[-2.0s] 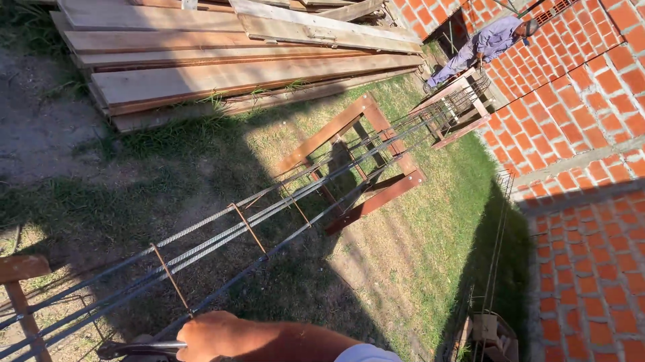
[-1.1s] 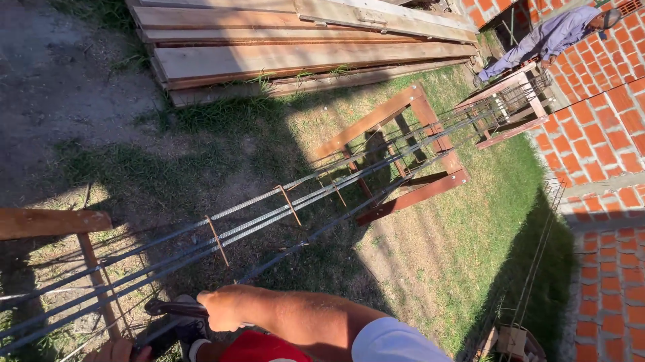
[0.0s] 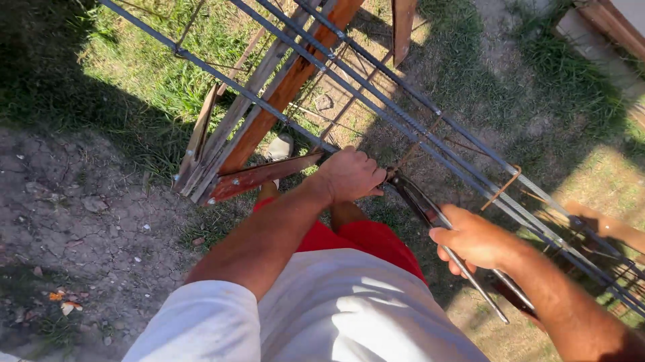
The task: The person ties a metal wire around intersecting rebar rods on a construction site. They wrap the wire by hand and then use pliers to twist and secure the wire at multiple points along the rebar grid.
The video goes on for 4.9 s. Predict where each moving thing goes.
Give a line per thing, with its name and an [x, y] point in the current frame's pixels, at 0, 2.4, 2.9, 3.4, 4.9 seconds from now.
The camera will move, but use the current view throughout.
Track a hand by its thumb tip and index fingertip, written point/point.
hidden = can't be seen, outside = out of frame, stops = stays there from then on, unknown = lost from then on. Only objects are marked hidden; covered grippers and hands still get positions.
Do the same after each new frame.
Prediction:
steel tying pliers: [443, 229] hidden [352, 289] outside outside
small coil of tie wire: hidden hidden [346, 226] outside outside
left hand: [381, 193]/[372, 174] [331, 140]/[327, 137] [337, 231]/[350, 226] outside outside

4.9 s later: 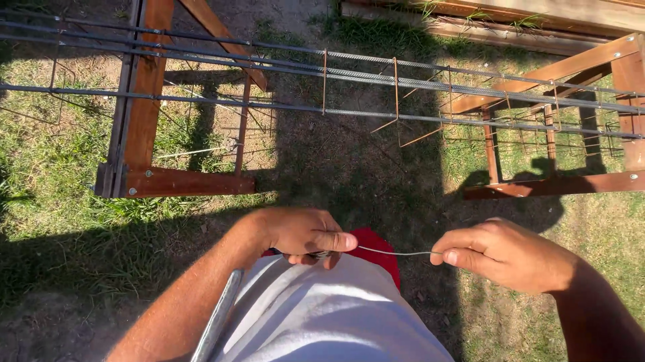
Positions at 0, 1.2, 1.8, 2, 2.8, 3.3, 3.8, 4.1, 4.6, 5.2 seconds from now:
small coil of tie wire: [328, 251] [387, 125] [392, 112] [390, 113] [391, 116] [391, 117] [383, 116] [383, 127] [373, 126] [329, 118]
left hand: [356, 240]/[326, 266] [391, 119]/[388, 107] [394, 111]/[386, 117] [395, 112]/[386, 116] [392, 114]/[386, 119] [391, 115]/[385, 120] [382, 116]/[379, 121] [382, 127]/[382, 123] [372, 122]/[370, 106] [331, 115]/[324, 107]
right hand: [445, 253]/[434, 261] [397, 134]/[401, 126] [391, 130]/[398, 126] stops

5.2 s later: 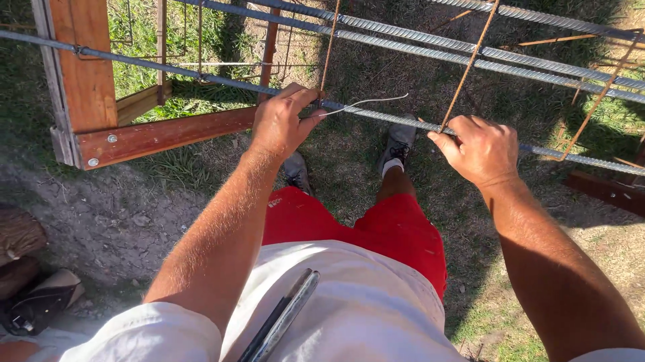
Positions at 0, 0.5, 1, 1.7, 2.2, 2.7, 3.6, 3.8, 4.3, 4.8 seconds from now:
small coil of tie wire: [322, 115] [321, 114] [321, 112] [328, 112] [330, 117] [326, 121] [334, 121] [336, 122] [285, 151] [275, 133]
rusty rectangular rebar stirrup: [330, 48] [329, 46] [329, 43] [337, 35] [344, 39] [339, 43] [344, 46] [344, 47] [344, 51] [277, 40]
left hand: [327, 109]/[318, 92] [324, 108]/[321, 95] [325, 110]/[322, 97] [327, 113]/[322, 100] [330, 117]/[326, 99] [327, 117]/[324, 100] [332, 118]/[325, 106] [333, 121]/[326, 107] [298, 151]/[286, 139] [282, 138]/[299, 159]
right hand: [430, 136]/[450, 131] [428, 137]/[450, 133] [429, 137]/[449, 132] [357, 2]/outside outside outside outside outside [354, 2]/outside [269, 88]/[279, 106]

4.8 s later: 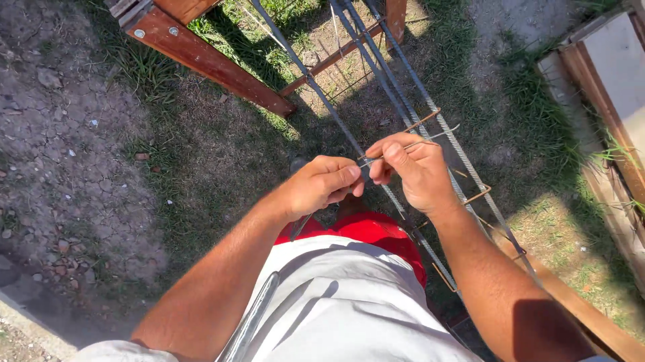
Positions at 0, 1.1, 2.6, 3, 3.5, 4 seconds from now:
small coil of tie wire: [358, 168] [335, 179] [355, 178] [357, 179] [354, 184] [359, 181]
rusty rectangular rebar stirrup: [411, 129] [384, 148] [400, 147] [411, 138] [414, 136] [417, 138]
left hand: [360, 174]/[356, 193] [332, 178]/[343, 167] [370, 166]/[377, 163] [371, 164]/[373, 155] [372, 164]/[374, 158] [374, 170]/[375, 165]
right hand: [386, 147]/[371, 154] [384, 123]/[381, 103] [411, 134]/[423, 147] [374, 206]/[373, 210] [375, 175]/[376, 177] [363, 207]/[369, 195]

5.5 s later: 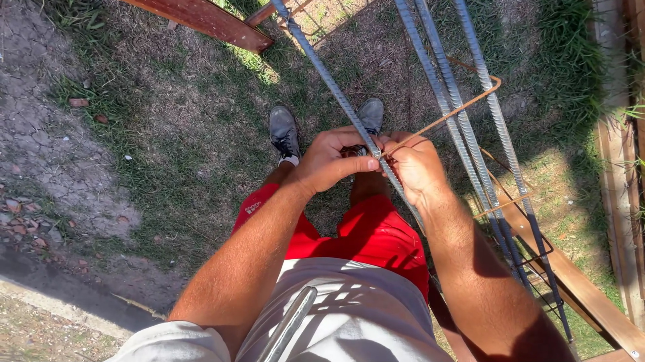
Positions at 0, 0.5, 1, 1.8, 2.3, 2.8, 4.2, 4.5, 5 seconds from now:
small coil of tie wire: [360, 153] [360, 154] [362, 153] [358, 154] [361, 154] [360, 158] [355, 156] [342, 164] [343, 187]
left hand: [382, 165]/[381, 144] [379, 165]/[378, 148] [379, 165]/[378, 150] [377, 165]/[376, 152] [379, 165]/[377, 154] [381, 165]/[373, 154] [355, 167]/[357, 153] [336, 164]/[339, 165] [371, 172]/[352, 163]
right hand: [372, 138]/[374, 143] [389, 147]/[390, 145] [390, 151]/[392, 147] [387, 154]/[391, 156] [393, 147]/[395, 153] [382, 155]/[388, 161] [370, 148]/[372, 157] [369, 151]/[363, 157] [358, 147]/[353, 153]

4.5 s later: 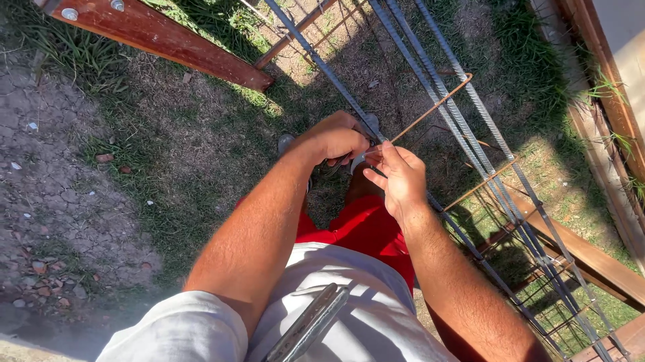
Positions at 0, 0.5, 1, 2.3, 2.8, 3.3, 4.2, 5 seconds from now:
steel tying pliers: [310, 323] [310, 323] [310, 323] [310, 323] [310, 323] [310, 323] [116, 200] [206, 220]
small coil of tie wire: [363, 154] [366, 171] [382, 155] [386, 157] [357, 168] [367, 163] stops
rusty rectangular rebar stirrup: [430, 111] [430, 111] [430, 111] [430, 111] [430, 111] [430, 111] [388, 106] [391, 110]
left hand: [359, 152]/[361, 153] [391, 148]/[373, 147] [396, 165]/[375, 159] [372, 141]/[367, 144] [376, 141]/[369, 141] [391, 145]/[383, 128] [417, 80]/[441, 65] [425, 78]/[441, 69]
right hand: [382, 141]/[377, 148] [371, 141]/[367, 148] [356, 146]/[351, 152] [389, 159]/[400, 167] [361, 160]/[348, 163] [393, 177]/[406, 172] [257, 223]/[267, 219] [283, 252]/[281, 232]

